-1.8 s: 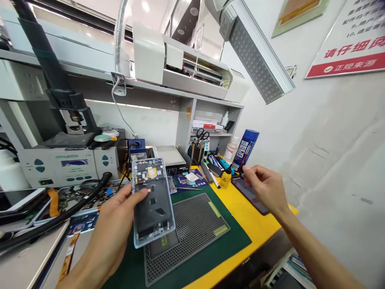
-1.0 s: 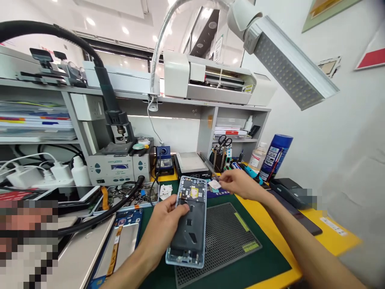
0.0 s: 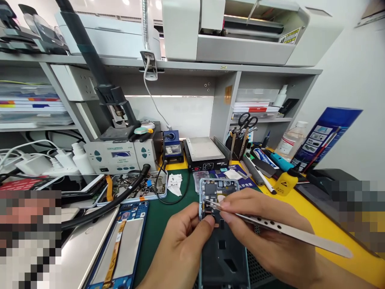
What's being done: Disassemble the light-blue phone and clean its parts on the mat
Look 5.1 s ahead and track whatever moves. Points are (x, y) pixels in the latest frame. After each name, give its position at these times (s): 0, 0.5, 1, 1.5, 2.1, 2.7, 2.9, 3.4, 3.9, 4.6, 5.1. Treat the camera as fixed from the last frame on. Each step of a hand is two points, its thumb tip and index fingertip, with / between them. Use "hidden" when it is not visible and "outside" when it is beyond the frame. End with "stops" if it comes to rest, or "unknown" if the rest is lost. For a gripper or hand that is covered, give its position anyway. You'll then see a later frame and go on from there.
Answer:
light-blue phone frame: (223, 239) (223, 239) (223, 239) (223, 239) (220, 230) (220, 222) (221, 221) (221, 221) (223, 226) (224, 228) (221, 239)
metal tweezers: (277, 227) (276, 229) (275, 230) (281, 231) (283, 234) (284, 247) (283, 249) (284, 254) (280, 252) (285, 247) (302, 247)
left hand: (224, 215)/(228, 208) (222, 213)/(227, 204) (224, 214)/(229, 205) (224, 216)/(230, 207) (220, 208)/(227, 201) (225, 216)/(224, 205) (225, 217)/(225, 209) (222, 222)/(221, 221) (226, 215)/(229, 207) (225, 216)/(226, 207) (221, 223)/(216, 231)
right hand: (229, 213)/(223, 213) (229, 215)/(223, 216) (227, 215)/(221, 217) (229, 216)/(223, 218) (229, 215)/(225, 213) (230, 220)/(224, 220) (229, 224)/(224, 222) (233, 229)/(227, 228) (233, 224)/(226, 225) (231, 219)/(226, 219) (246, 216)/(239, 223)

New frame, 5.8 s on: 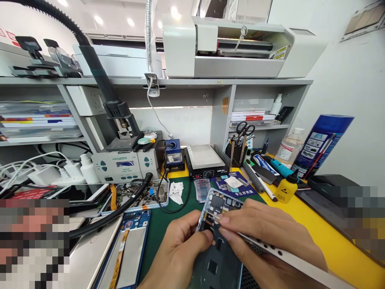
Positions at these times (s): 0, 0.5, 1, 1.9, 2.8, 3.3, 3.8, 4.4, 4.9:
light-blue phone frame: (217, 247) (212, 248) (209, 249) (210, 249) (209, 253) (209, 252) (209, 253) (210, 255) (211, 256)
metal tweezers: (278, 252) (266, 259) (265, 257) (267, 259) (270, 257) stops
left hand: (218, 233)/(207, 241) (214, 233)/(213, 237) (212, 234)/(214, 236) (211, 236)/(214, 237) (209, 245)/(213, 242) (209, 245)/(218, 242) (209, 245)/(214, 245) (211, 245)/(208, 249) (210, 250)/(213, 248)
right hand: (230, 229)/(223, 229) (228, 232)/(217, 229) (230, 231)/(217, 228) (230, 233)/(218, 231) (234, 236)/(222, 236) (234, 235)/(222, 234) (238, 236)/(226, 235) (234, 231)/(222, 233) (238, 230)/(224, 237)

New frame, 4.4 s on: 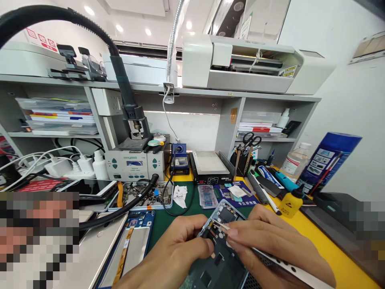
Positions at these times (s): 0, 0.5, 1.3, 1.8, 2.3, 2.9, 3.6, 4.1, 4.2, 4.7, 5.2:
light-blue phone frame: (215, 258) (217, 260) (220, 260) (220, 261) (220, 262) (221, 261) (220, 260) (220, 261) (221, 261) (221, 262) (227, 267)
metal tweezers: (276, 260) (277, 261) (279, 263) (279, 262) (278, 263) (284, 261) (284, 262) (280, 264) (281, 264) (280, 262) (309, 232)
left hand: (218, 249)/(214, 252) (217, 253)/(219, 253) (224, 253)/(219, 256) (223, 254)/(217, 256) (222, 254)/(215, 256) (223, 253)/(217, 254) (221, 251)/(221, 257) (223, 254)/(220, 257) (223, 254)/(220, 256) (222, 251)/(220, 253) (227, 259)/(240, 257)
right hand: (240, 238)/(230, 237) (245, 236)/(233, 240) (246, 238)/(238, 241) (244, 236)/(237, 240) (244, 239)/(239, 246) (242, 238)/(235, 241) (243, 241)/(235, 248) (243, 240)/(238, 243) (245, 244)/(237, 248) (245, 238)/(236, 238) (257, 209)/(254, 201)

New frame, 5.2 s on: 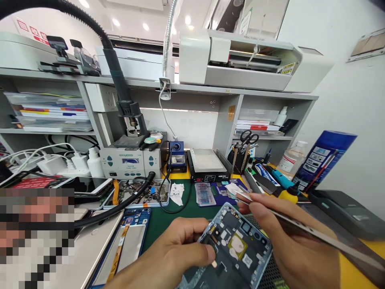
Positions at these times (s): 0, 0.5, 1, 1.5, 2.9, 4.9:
light-blue phone frame: (221, 263) (224, 259) (216, 245) (214, 243) (212, 249) hidden
metal tweezers: (304, 229) (255, 192) (222, 174) (226, 175) (229, 177) hidden
left hand: (222, 256)/(234, 254) (233, 248)/(237, 246) (201, 203)/(237, 229) (195, 207)/(249, 261) (196, 206)/(246, 272) unknown
right hand: (253, 206)/(250, 198) (244, 179)/(234, 183) (212, 163)/(211, 166) (220, 163)/(216, 165) (218, 168)/(214, 172) unknown

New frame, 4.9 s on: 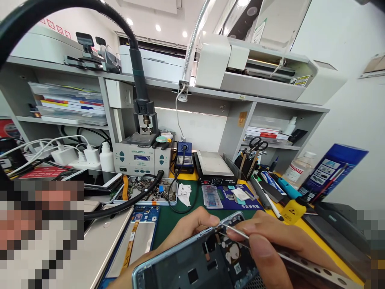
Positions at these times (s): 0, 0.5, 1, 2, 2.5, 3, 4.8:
light-blue phone frame: hidden (195, 261) (201, 257) (195, 251) (195, 251) (195, 253) (197, 256)
metal tweezers: hidden hidden hidden (291, 236) (291, 239) (290, 244) hidden

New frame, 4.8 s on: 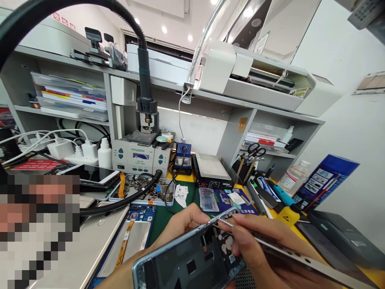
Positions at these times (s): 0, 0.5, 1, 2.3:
light-blue phone frame: (192, 258) (195, 245) (206, 216) (213, 263)
metal tweezers: hidden (296, 227) (284, 192) (248, 227)
left hand: (201, 215)/(210, 221) (205, 205)/(226, 241) (202, 196)/(205, 198) outside/(184, 243)

